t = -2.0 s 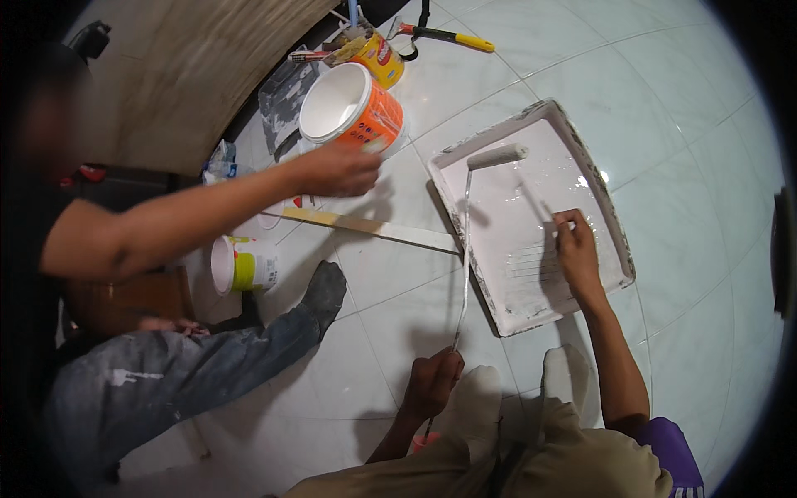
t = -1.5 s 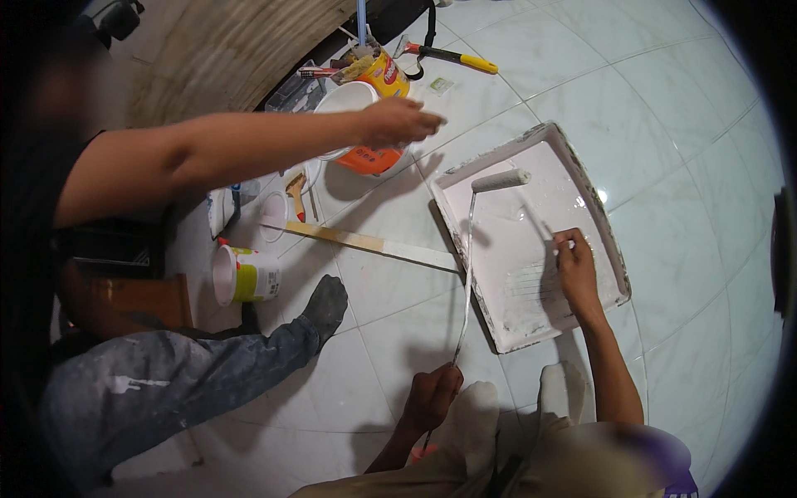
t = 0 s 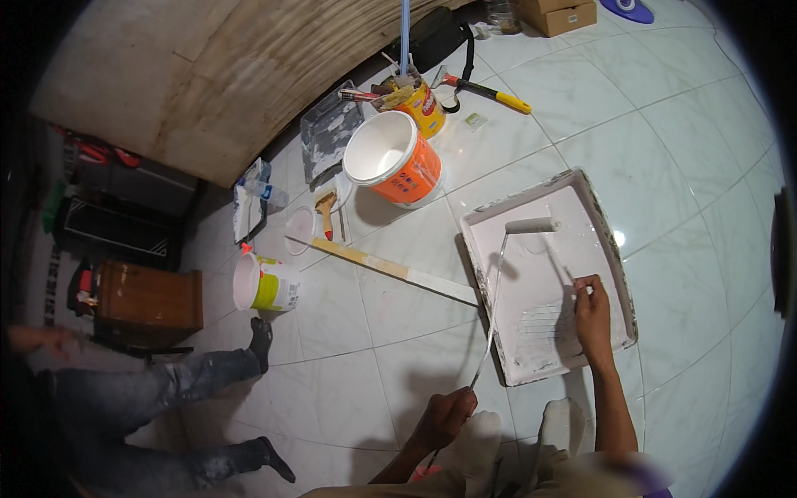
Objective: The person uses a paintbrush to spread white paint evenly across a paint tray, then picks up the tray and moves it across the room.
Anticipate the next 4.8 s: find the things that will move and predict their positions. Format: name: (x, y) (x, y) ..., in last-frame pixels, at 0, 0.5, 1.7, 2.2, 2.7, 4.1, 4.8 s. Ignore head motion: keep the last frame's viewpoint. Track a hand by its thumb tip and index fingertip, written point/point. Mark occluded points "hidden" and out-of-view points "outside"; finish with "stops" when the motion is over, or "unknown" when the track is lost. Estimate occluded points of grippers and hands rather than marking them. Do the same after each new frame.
thin paintbrush: (567, 273) (548, 272) (573, 256) (566, 266) (563, 263) (560, 268) (568, 261)

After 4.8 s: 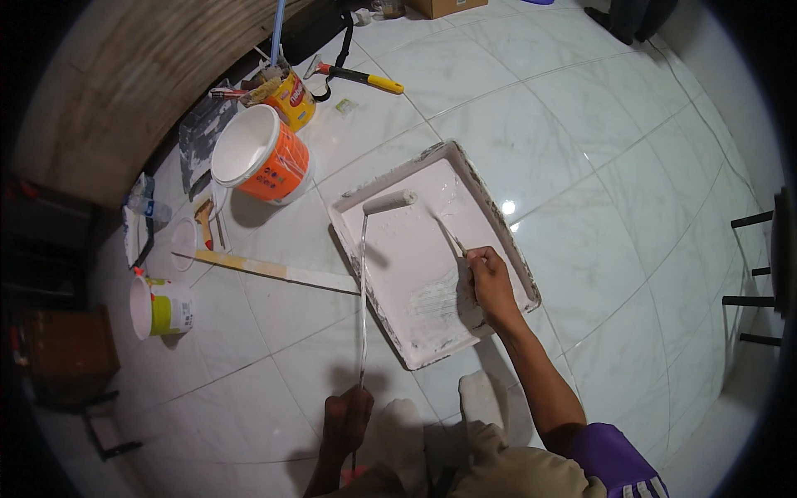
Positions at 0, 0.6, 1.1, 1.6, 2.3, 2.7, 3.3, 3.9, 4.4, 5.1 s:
thin paintbrush: (451, 235) (477, 224) (469, 226) (473, 223) (451, 234) (422, 253) (431, 241) (431, 248) (426, 245) (422, 251)
right hand: (478, 251)/(473, 255) (482, 246)/(476, 251) (479, 249)/(473, 251) (480, 245)/(476, 250) (468, 248)/(463, 256) (450, 260)/(445, 267) (445, 262)/(440, 266) (444, 265)/(440, 268) (438, 265)/(434, 268) (433, 265)/(433, 270)

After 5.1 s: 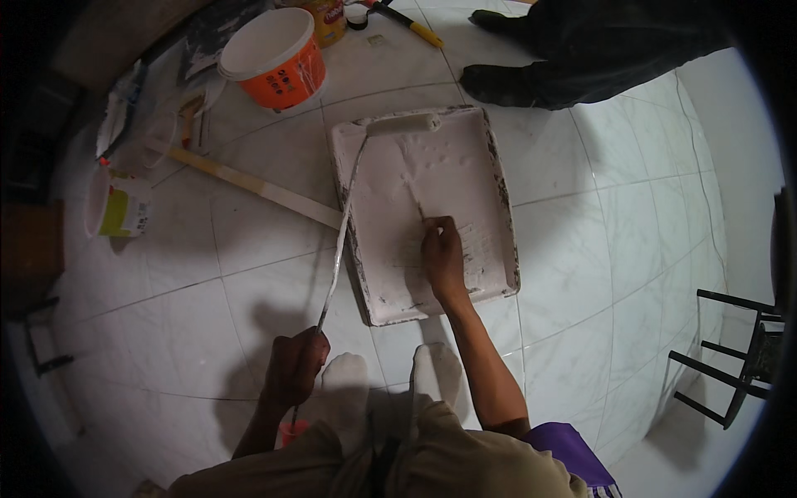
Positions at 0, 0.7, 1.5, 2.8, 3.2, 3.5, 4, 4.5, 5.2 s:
long paint roller with orange handle: (339, 249) (340, 249) (340, 248) (339, 245) (340, 243) (340, 245) (348, 246) (382, 252) (384, 260)
thin paintbrush: (417, 203) (426, 200) (409, 207) (454, 194) (467, 194) (452, 204) (470, 204) (480, 204) (479, 225)
left hand: (320, 341)/(317, 358) (318, 341)/(317, 359) (319, 340)/(317, 360) (320, 338)/(318, 360) (322, 337)/(317, 359) (321, 338)/(316, 360) (326, 336)/(323, 356) (360, 306)/(355, 331) (377, 285)/(367, 304)
right hand: (426, 220)/(422, 227) (436, 222)/(430, 226) (439, 223)/(432, 229) (459, 216)/(452, 223) (478, 215)/(469, 220) (467, 218)/(459, 225) (481, 225)/(473, 230) (497, 240)/(498, 239) (507, 263)/(508, 256)

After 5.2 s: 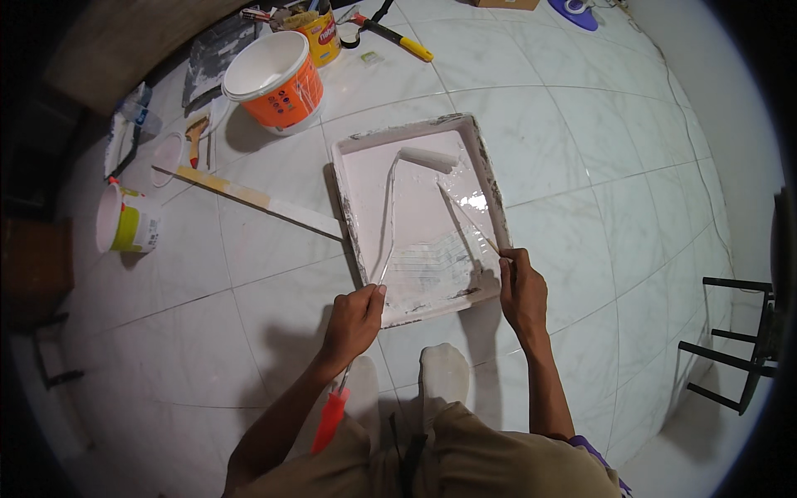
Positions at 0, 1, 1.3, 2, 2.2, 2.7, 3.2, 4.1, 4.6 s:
long paint roller with orange handle: (386, 264) (411, 244) (422, 245) (433, 253) (425, 253) (430, 249) (421, 271) stops
thin paintbrush: (476, 227) (457, 244) (480, 242) (493, 245) (496, 250) (496, 260) (510, 253) (493, 165) (466, 172)
left hand: (381, 288)/(373, 307) (409, 266)/(398, 287) (420, 260)/(412, 285) (435, 271)/(430, 289) (432, 275)/(422, 291) (433, 276)/(419, 286) (372, 250)/(367, 265) (371, 267)/(359, 269) (368, 268)/(363, 268)
right hand: (505, 262)/(506, 255) (485, 286)/(479, 283) (517, 279)/(506, 276) (524, 288)/(518, 277) (534, 293)/(529, 283) (531, 291)/(529, 284) (547, 276)/(543, 274) (541, 142)/(529, 150) (515, 146)/(503, 155)

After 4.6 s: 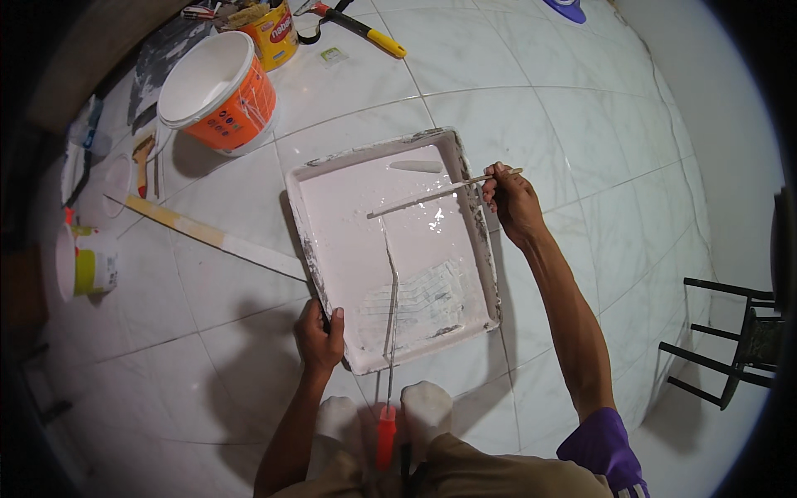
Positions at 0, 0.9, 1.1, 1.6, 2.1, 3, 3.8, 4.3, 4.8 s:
thin paintbrush: (445, 193) (518, 176) (484, 169) (466, 182) (538, 155) (531, 155) (552, 148) (274, 118) (162, 139)
left hand: (339, 308)/(333, 305) (339, 309)/(334, 307) (338, 308)/(334, 303) (336, 311)/(332, 307) (339, 309)/(336, 307) (336, 308)/(333, 305) (278, 327)/(273, 335) (177, 351)/(164, 347) (179, 352)/(166, 345)
right hand: (502, 164)/(488, 173) (583, 160)/(566, 164) (545, 163)/(526, 164) (532, 170)/(512, 172) (600, 161)/(582, 157) (597, 150)/(575, 152) (664, 174)/(642, 177) (100, 159)/(107, 153) (173, 175)/(174, 148)

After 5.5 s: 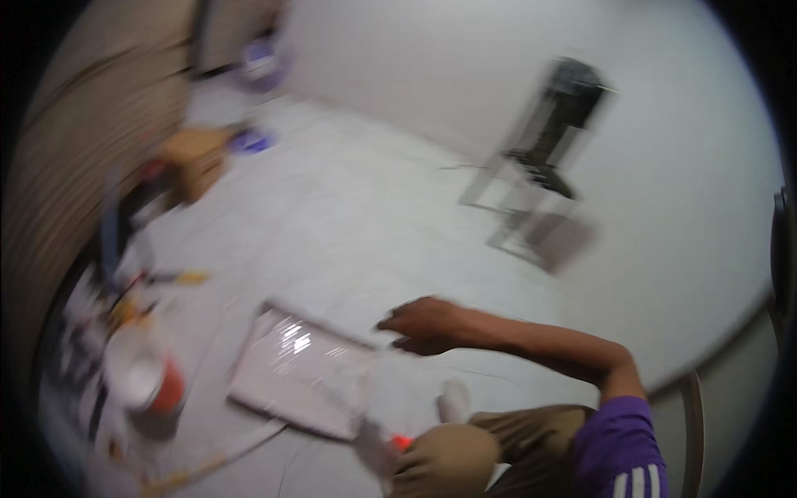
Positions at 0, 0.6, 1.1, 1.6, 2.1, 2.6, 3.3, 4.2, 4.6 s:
paint tray with white paint: (305, 371) (305, 371) (305, 371) (305, 371) (305, 371) (305, 371) (288, 382) (292, 385) (300, 385)
left hand: outside (330, 430)/(315, 414) unknown
right hand: (393, 349)/(379, 332) (595, 403)/(587, 380) (599, 375)/(606, 369) (621, 388)/(627, 384) (575, 367)/(553, 354) (481, 342)/(469, 337) (338, 340)/(333, 341) (334, 352)/(329, 350) (348, 355)/(343, 354)

